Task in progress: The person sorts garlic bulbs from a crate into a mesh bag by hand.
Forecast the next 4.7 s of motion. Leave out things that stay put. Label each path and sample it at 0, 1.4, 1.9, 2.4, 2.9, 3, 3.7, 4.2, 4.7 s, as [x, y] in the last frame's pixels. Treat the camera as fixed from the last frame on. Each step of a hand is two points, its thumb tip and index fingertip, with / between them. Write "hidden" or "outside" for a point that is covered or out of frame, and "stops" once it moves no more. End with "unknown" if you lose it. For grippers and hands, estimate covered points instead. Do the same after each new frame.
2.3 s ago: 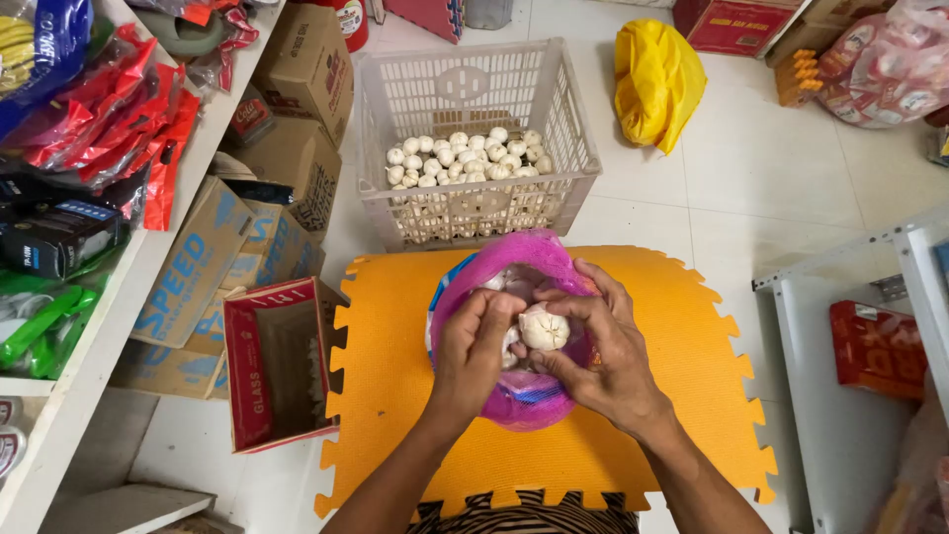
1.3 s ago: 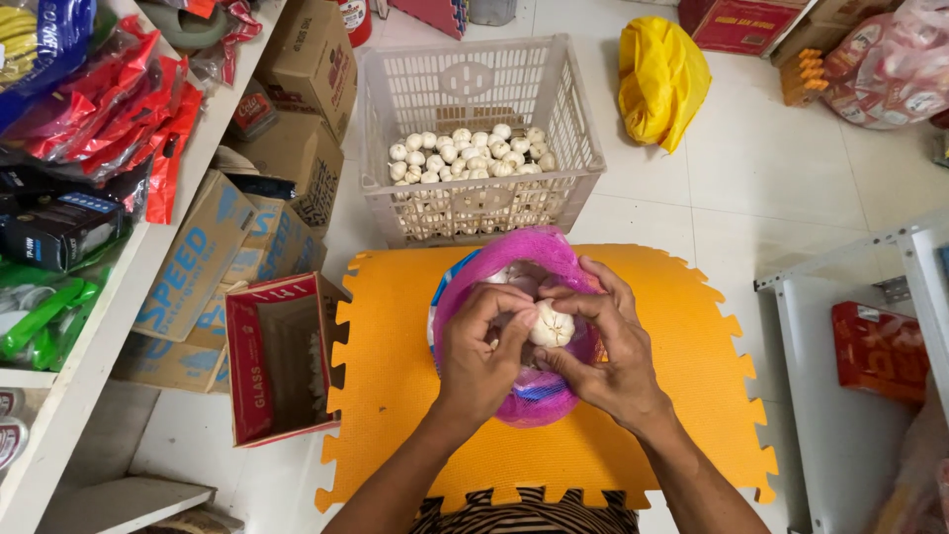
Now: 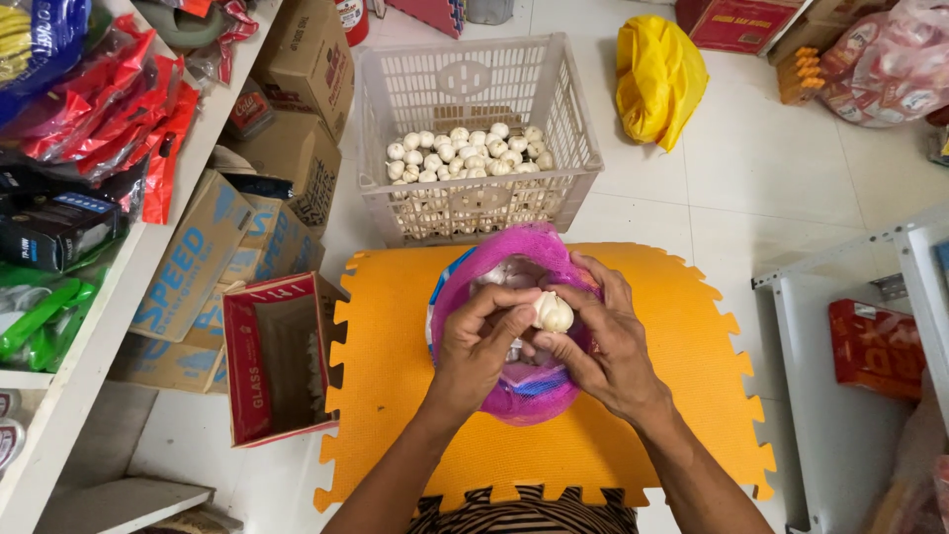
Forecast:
pink mesh bag of garlic: [513, 328] [527, 342] [527, 337] [538, 302] [537, 315] [537, 312] [524, 301] stops
white garlic bulb: [552, 311] [571, 162] [537, 154] [529, 155] hidden hidden hidden hidden hidden
left hand: [526, 314]/[535, 300] [559, 381]/[553, 343] [539, 392]/[557, 363] [554, 348]/[580, 243] [493, 270]/[525, 238] [491, 270]/[523, 238] [534, 328]/[542, 307] [532, 322]/[547, 280] [529, 285]/[535, 276]
right hand: [537, 343]/[550, 289] [563, 181]/[572, 146] [531, 168]/[538, 138] [524, 170]/[529, 139] [536, 161]/[540, 144] [553, 157]/[555, 156] [585, 305]/[558, 276] [590, 313]/[570, 285] [565, 295]/[557, 254]

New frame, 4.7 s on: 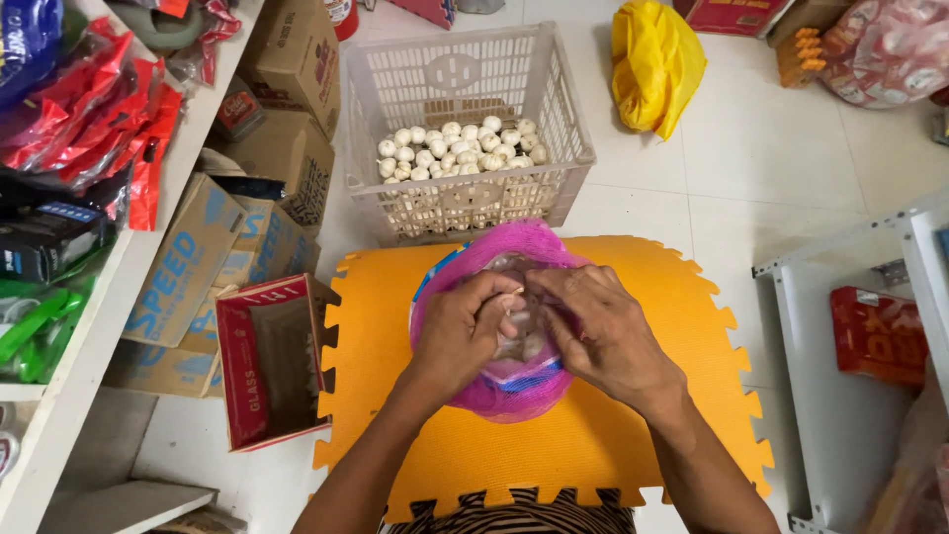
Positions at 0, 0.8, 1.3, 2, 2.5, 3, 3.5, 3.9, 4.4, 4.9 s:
pink mesh bag of garlic: [501, 322] [610, 341] [683, 373] [550, 349] [522, 354] stops
white garlic bulb: hidden hidden hidden hidden hidden [521, 315] [512, 321] [521, 335] [521, 319] [522, 314]
small garlic scraps: [515, 309] [383, 255] hidden hidden hidden hidden hidden hidden hidden hidden
left hand: [511, 302]/[517, 292] [380, 240]/[387, 235] [389, 236]/[387, 241] [546, 354]/[551, 338] [523, 371]/[532, 305] [520, 339]/[520, 301] [529, 336]/[520, 298] [500, 302]/[532, 303] [513, 330]/[523, 288] [507, 319]/[516, 290]
right hand: [546, 314]/[534, 274] [670, 348]/[681, 313] [732, 375]/[734, 349] [607, 347]/[596, 322] [580, 354]/[565, 329] [575, 347]/[557, 323] [544, 362]/[529, 297] [535, 358]/[520, 310] [539, 332]/[523, 306] [545, 324]/[538, 302]

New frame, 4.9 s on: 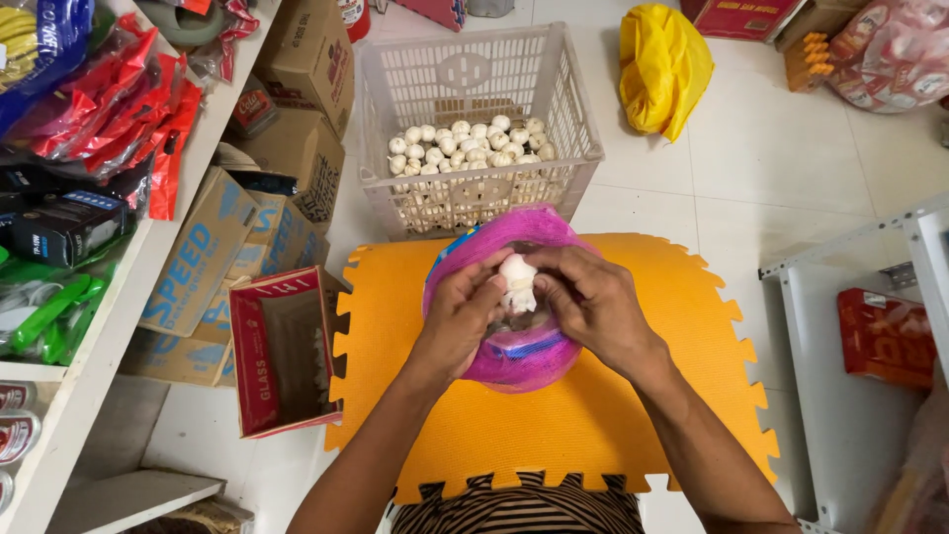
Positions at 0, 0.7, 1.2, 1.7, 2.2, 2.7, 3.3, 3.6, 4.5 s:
white garlic bulb: [517, 274] [516, 279] [513, 281] [508, 289] [503, 281] [515, 292] [505, 287] [500, 290] [493, 292]
left hand: [502, 281]/[513, 255] [516, 292]/[516, 251] [506, 287]/[513, 260] [507, 290]/[509, 264] [505, 289]/[504, 260] [503, 280]/[521, 271] [521, 304]/[511, 265] [519, 308]/[506, 273] [514, 310]/[497, 268]
right hand: [538, 280]/[532, 259] [532, 292]/[524, 260] [518, 301]/[521, 264] [532, 285]/[521, 266] [541, 302]/[519, 276] [520, 294]/[531, 272] [529, 283]/[529, 273] [523, 277]/[523, 269] [538, 285]/[520, 250]

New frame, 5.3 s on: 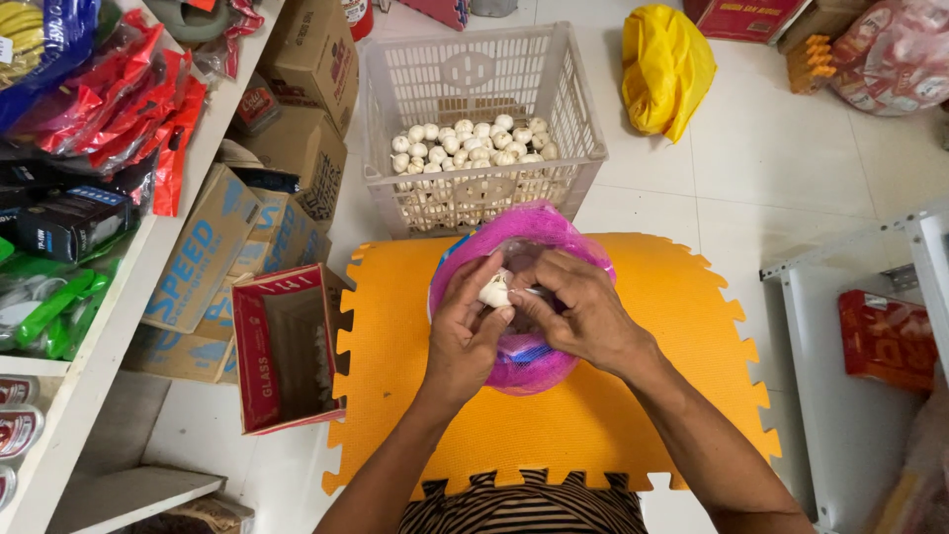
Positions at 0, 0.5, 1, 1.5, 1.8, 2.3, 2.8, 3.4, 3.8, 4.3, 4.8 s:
white garlic bulb: [494, 291] [490, 284] [490, 286] [495, 292] [499, 296] [500, 297] [500, 292] [515, 281] [517, 285] [508, 293] [502, 287]
left hand: [509, 313]/[500, 255] [504, 303]/[495, 262] [502, 307]/[493, 260] [513, 308]/[499, 265] [514, 313]/[503, 273] [506, 311]/[512, 276] [503, 305]/[497, 267] [503, 298]/[499, 264] [510, 301]/[504, 269] [513, 297]/[502, 270] [518, 312]/[495, 259]
right hand: [514, 302]/[522, 285] [536, 300]/[525, 278] [530, 294]/[508, 248] [515, 295]/[513, 270] [520, 306]/[513, 282] [525, 301]/[532, 294] [502, 334]/[506, 269] [507, 310]/[510, 258] [512, 311]/[513, 263] [509, 314]/[514, 256] [512, 316]/[530, 241]

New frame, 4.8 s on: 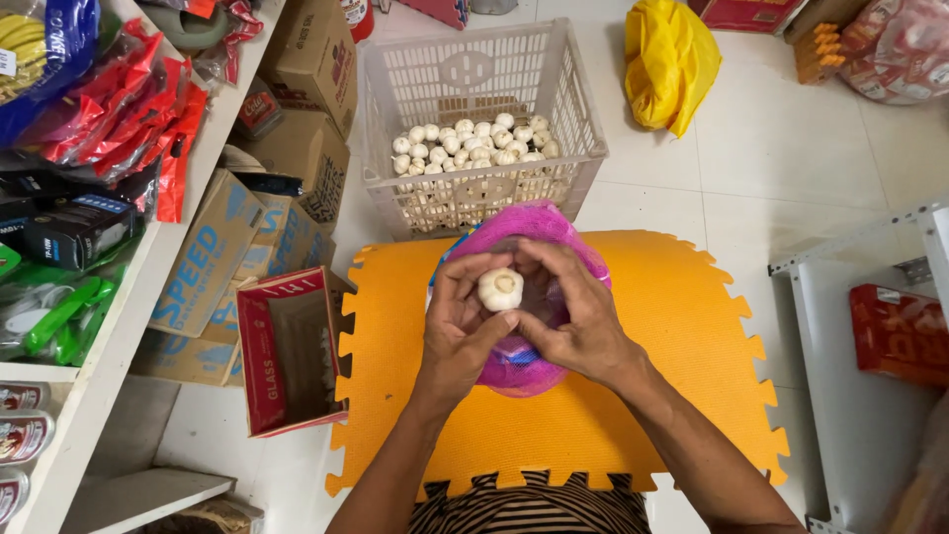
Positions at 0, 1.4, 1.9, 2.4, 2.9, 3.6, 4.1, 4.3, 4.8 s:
pink mesh bag of garlic: [519, 301] [519, 301] [519, 301] [519, 301] [524, 291] [527, 288] [539, 283] stops
white garlic bulb: [500, 289] [550, 143] [524, 159] hidden hidden hidden hidden hidden hidden
left hand: [516, 314]/[493, 261] [488, 179]/[503, 182] [506, 229]/[490, 182] [516, 219]/[514, 193] [484, 202]/[502, 186] [491, 250]/[490, 215] [481, 276]/[477, 252] [536, 282]/[511, 230] [536, 288]/[520, 232]
right hand: [510, 318]/[526, 243] [547, 148]/[552, 123] [522, 166]/[528, 140] [547, 145]/[539, 141] [556, 259]/[553, 244] [493, 274]/[488, 251] [539, 285]/[520, 234] [534, 285]/[528, 224] [542, 280]/[530, 237]

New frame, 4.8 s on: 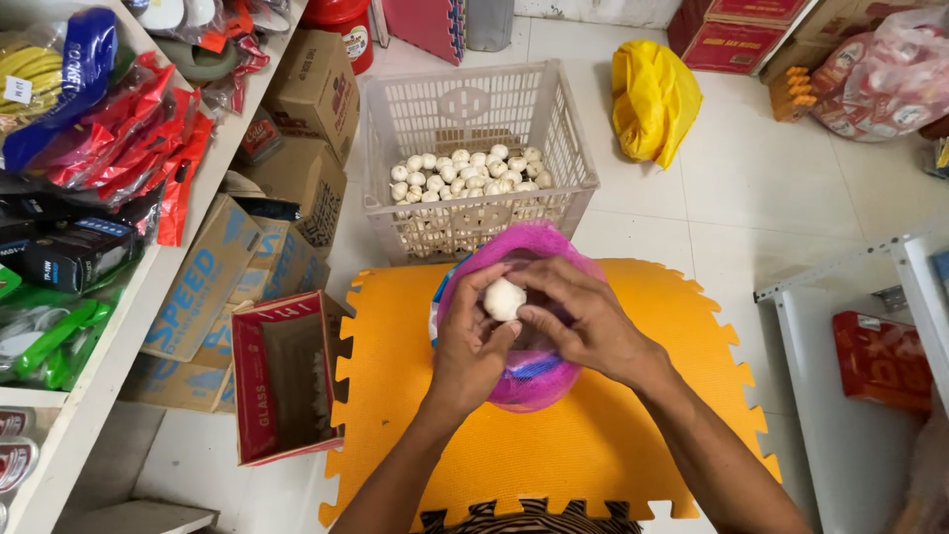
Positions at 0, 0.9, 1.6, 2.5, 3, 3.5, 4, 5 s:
white garlic bulb: [504, 300] [500, 307] [505, 313] [503, 314] [507, 321] [502, 314] [504, 317] [498, 313]
left hand: [518, 324]/[502, 270] [515, 331]/[498, 285] [522, 332]/[505, 286] [507, 324]/[504, 283] [505, 324]/[515, 292] [520, 336]/[504, 293] [502, 322]/[512, 294] [511, 334]/[497, 291]
right hand: [522, 319]/[510, 278] [518, 324]/[512, 285] [539, 319]/[521, 298] [527, 316]/[513, 289] [524, 321]/[536, 310] [522, 315]/[532, 308] [526, 317]/[536, 312] [525, 303]/[523, 297]

